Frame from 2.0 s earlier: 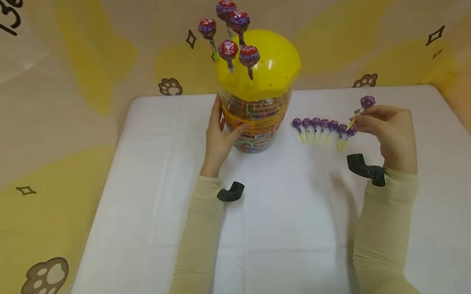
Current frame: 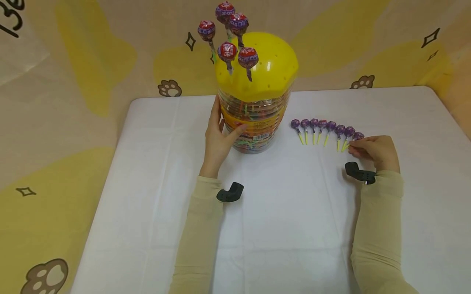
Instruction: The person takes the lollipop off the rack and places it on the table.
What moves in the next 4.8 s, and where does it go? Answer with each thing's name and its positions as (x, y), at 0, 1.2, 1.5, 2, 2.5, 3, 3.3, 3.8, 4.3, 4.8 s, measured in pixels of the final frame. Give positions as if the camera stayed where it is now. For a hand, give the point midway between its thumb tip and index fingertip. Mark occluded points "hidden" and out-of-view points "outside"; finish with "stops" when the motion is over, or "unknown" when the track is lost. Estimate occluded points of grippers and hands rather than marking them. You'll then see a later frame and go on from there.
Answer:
purple lollipop with yellow stick: (248, 64) (248, 64) (248, 64) (248, 64) (248, 64) (248, 64) (248, 64) (249, 64) (248, 64) (254, 53)
right hand: (349, 144) (360, 129) (354, 110) (331, 93) (292, 83) (265, 76) (253, 76) (245, 74) (246, 71) (249, 62)

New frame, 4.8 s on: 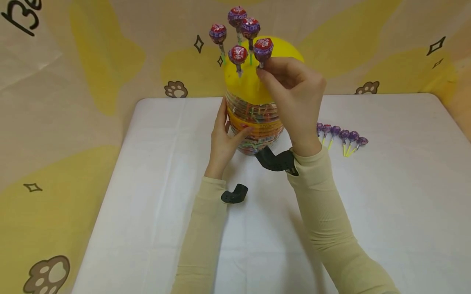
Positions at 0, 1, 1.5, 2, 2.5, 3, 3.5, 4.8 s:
purple lollipop with yellow stick: (263, 56) (304, 85) (335, 103) (379, 116) (378, 141) (373, 148) (371, 148) (369, 147)
right hand: (259, 66) (297, 90) (329, 108) (374, 120) (375, 143) (370, 149) (365, 150) (362, 151)

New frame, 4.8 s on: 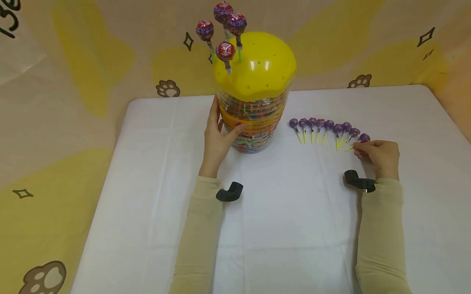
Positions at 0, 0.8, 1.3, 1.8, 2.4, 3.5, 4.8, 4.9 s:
purple lollipop with yellow stick: (227, 57) (227, 57) (227, 57) (227, 57) (227, 57) (225, 59) (265, 54) (273, 58)
right hand: (355, 145) (356, 121) (329, 96) (274, 83) (235, 69) (223, 68) (250, 63) (257, 66)

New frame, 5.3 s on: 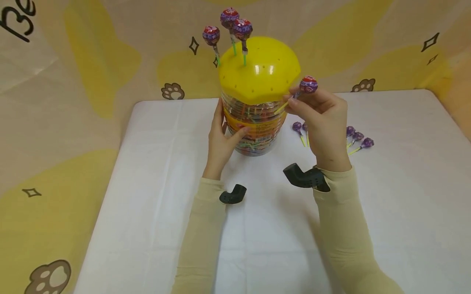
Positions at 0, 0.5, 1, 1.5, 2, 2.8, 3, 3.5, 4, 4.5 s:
purple lollipop with yellow stick: (302, 90) (372, 107) (398, 136) (379, 151) (370, 149) (369, 150) (364, 152) (364, 152) (367, 151) (370, 149)
right hand: (288, 93) (358, 111) (388, 138) (373, 153) (364, 152) (376, 135) (362, 141) (360, 141) (357, 147) (374, 139)

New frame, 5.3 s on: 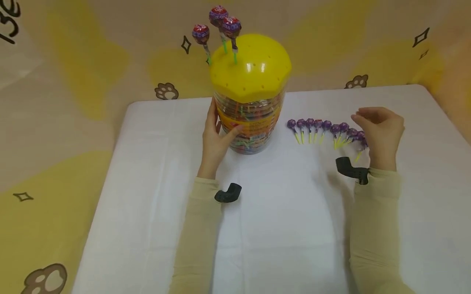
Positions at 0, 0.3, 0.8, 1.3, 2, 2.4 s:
purple lollipop with green stick: (233, 35) (233, 35) (233, 35) (233, 35) (236, 25) (261, 39)
right hand: (354, 111) (307, 82) (242, 51) (231, 47) (231, 40) (251, 55)

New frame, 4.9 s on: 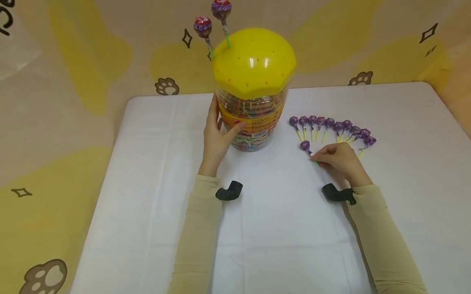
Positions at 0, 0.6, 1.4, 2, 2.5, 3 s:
right hand: (311, 158) (316, 153) (308, 121) (265, 55) (236, 29) (224, 28)

